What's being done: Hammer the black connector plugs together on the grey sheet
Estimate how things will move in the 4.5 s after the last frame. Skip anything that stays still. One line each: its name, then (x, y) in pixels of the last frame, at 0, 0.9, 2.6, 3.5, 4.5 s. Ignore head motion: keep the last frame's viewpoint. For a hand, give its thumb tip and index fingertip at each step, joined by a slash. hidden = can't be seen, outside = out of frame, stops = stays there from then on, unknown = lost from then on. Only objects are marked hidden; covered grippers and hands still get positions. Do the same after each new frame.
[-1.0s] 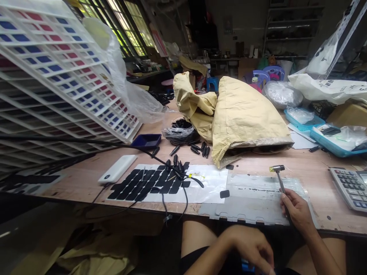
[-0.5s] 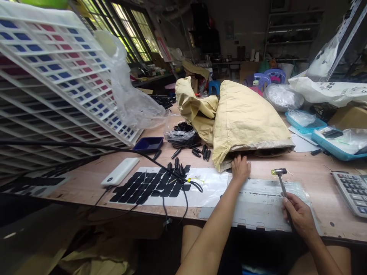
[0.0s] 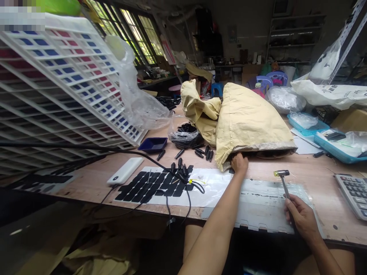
left hand: (245, 158)/(243, 157) (263, 187)/(262, 183) unknown

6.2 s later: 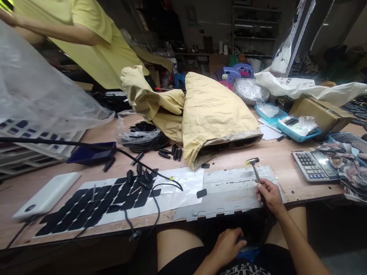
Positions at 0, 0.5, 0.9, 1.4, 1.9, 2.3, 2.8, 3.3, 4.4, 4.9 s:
left hand: (244, 246)/(244, 240) (224, 165)/(226, 165) (204, 153)/(202, 155) (208, 154)/(208, 154) (240, 181)/(241, 173) (240, 178)/(241, 175) (240, 177)/(241, 175) (241, 177)/(240, 175) (226, 167)/(228, 168) (208, 155)/(207, 151)
right hand: (258, 184)/(255, 183) (256, 185)/(254, 183) (256, 184)/(254, 183) (256, 185)/(254, 183) (257, 185)/(255, 184) (257, 191)/(256, 189) (255, 191)/(253, 188) (258, 177)/(258, 177) stops

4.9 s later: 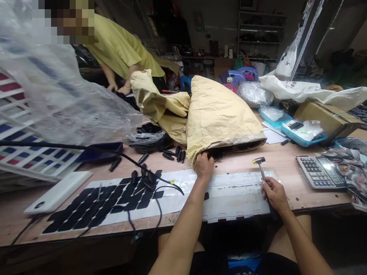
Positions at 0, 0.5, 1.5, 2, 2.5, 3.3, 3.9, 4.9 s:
small mallet with yellow and black head: (263, 176) (260, 178) (256, 183) (261, 180) (258, 181) (261, 180) (260, 181) (252, 184)
black connector plug: hidden (240, 179) (240, 179) (251, 247) hidden hidden hidden hidden
left hand: (210, 157)/(210, 154) (243, 183)/(242, 178) (242, 181)/(242, 178) (253, 253)/(253, 246) (237, 191)/(239, 192) (208, 157)/(207, 156) (244, 181)/(242, 176) (241, 179)/(242, 176)
right hand: (261, 181)/(261, 181) (260, 185)/(259, 183) (257, 192)/(255, 189) (261, 188)/(259, 186) (259, 190)/(257, 187) (262, 188)/(260, 187) (260, 189)/(258, 187) (254, 192)/(252, 190)

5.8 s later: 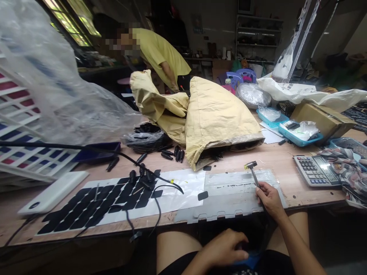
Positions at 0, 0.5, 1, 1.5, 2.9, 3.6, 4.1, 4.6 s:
black connector plug: hidden hidden (236, 175) (238, 177) (239, 245) hidden hidden hidden
left hand: (246, 255)/(249, 239) (217, 156)/(215, 160) (234, 178)/(233, 175) (238, 180)/(239, 176) (243, 256)/(245, 245) unknown

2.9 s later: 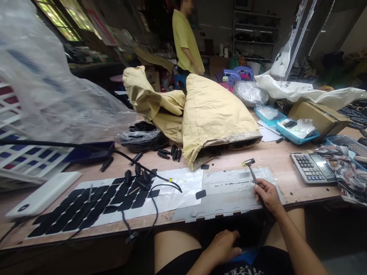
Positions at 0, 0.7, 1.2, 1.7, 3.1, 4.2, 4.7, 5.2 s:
small mallet with yellow and black head: (254, 177) (255, 177) (255, 177) (251, 184) (253, 178) stops
black connector plug: hidden hidden hidden hidden hidden (218, 156) (240, 175) (238, 174)

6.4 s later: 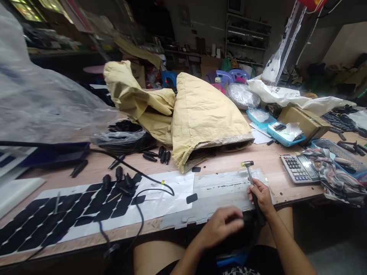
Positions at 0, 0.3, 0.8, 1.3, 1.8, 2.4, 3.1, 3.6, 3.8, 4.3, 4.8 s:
small mallet with yellow and black head: (251, 178) (250, 179) (249, 180) (249, 181) (245, 185) (241, 187) (250, 179) stops
black connector plug: (243, 219) (231, 239) hidden hidden hidden hidden hidden hidden hidden hidden hidden
black connector plug: hidden hidden hidden (215, 165) (230, 179) (228, 178) (242, 244) hidden hidden hidden hidden
left hand: (241, 219)/(241, 218) (232, 247)/(232, 240) (213, 153)/(214, 158) (216, 164)/(214, 166) (231, 181)/(231, 178) (231, 181)/(231, 178) (244, 253)/(243, 248) (242, 252)/(245, 242) (223, 170)/(224, 170) (199, 155)/(196, 156) (229, 179)/(230, 177)
right hand: (250, 185)/(247, 180) (249, 187)/(247, 181) (248, 187)/(246, 181) (248, 187)/(245, 181) (245, 193)/(242, 185) (242, 194)/(240, 186) (249, 186)/(247, 181) stops

